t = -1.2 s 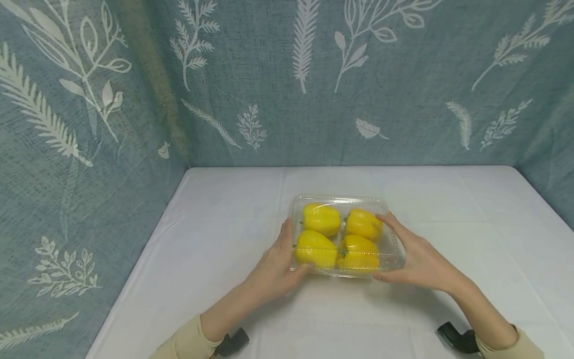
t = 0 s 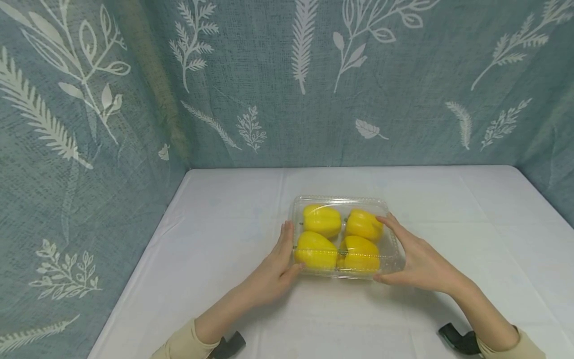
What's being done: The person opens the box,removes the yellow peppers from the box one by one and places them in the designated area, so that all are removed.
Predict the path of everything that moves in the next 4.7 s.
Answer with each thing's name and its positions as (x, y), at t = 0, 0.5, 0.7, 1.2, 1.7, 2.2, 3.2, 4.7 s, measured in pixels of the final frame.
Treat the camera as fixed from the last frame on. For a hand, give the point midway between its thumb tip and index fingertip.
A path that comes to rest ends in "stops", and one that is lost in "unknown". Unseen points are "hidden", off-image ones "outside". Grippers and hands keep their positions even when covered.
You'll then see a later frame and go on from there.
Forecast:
clear plastic clamshell box: (344, 236) (345, 236) (345, 236) (344, 236) (344, 236) (344, 236) (343, 232) (343, 223)

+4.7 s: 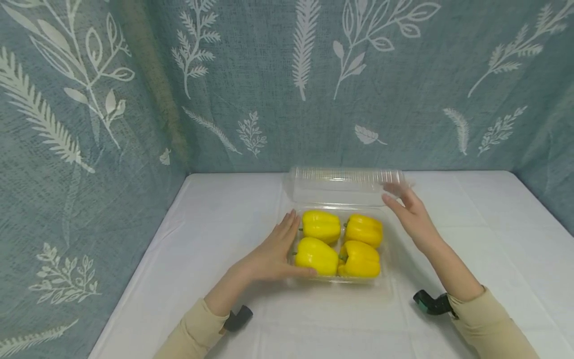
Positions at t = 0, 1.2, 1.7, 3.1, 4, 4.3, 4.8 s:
right hand: (369, 188) (361, 185) (362, 192) (364, 206) (352, 229) (349, 230) (346, 230)

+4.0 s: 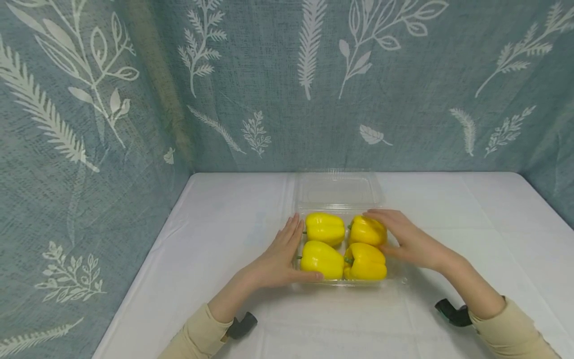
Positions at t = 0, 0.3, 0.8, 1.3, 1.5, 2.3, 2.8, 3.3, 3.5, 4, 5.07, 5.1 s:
yellow bell pepper: (369, 231) (369, 231) (368, 231) (367, 231) (367, 231) (367, 229) (368, 225) (372, 222) (374, 219) (382, 212) (409, 202) (410, 202)
right hand: (357, 229) (354, 230) (351, 231) (350, 231) (350, 232) (351, 230) (355, 225) (359, 219) (362, 216) (372, 208) (400, 198) (401, 198)

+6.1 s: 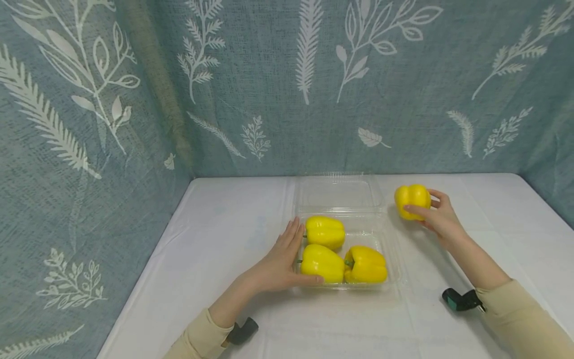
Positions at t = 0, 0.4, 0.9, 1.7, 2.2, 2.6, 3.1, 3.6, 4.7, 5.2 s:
yellow bell pepper: (413, 202) (412, 202) (408, 203) (403, 200) (400, 201) stops
right hand: (403, 196) (400, 195) (395, 198) (388, 195) (386, 196) (384, 195) (385, 195) (392, 195) (369, 216) (351, 247)

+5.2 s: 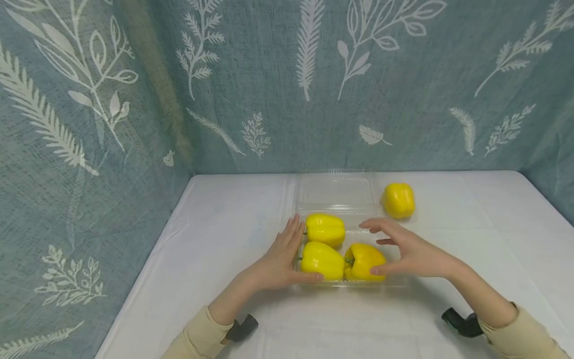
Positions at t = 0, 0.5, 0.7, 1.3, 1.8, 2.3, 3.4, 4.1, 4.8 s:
yellow bell pepper: (366, 262) (366, 262) (366, 262) (367, 262) (366, 262) (366, 261) (366, 252) (382, 231) (409, 219)
right hand: (352, 245) (348, 254) (346, 255) (344, 258) (345, 260) (344, 261) (345, 252) (361, 230) (389, 215)

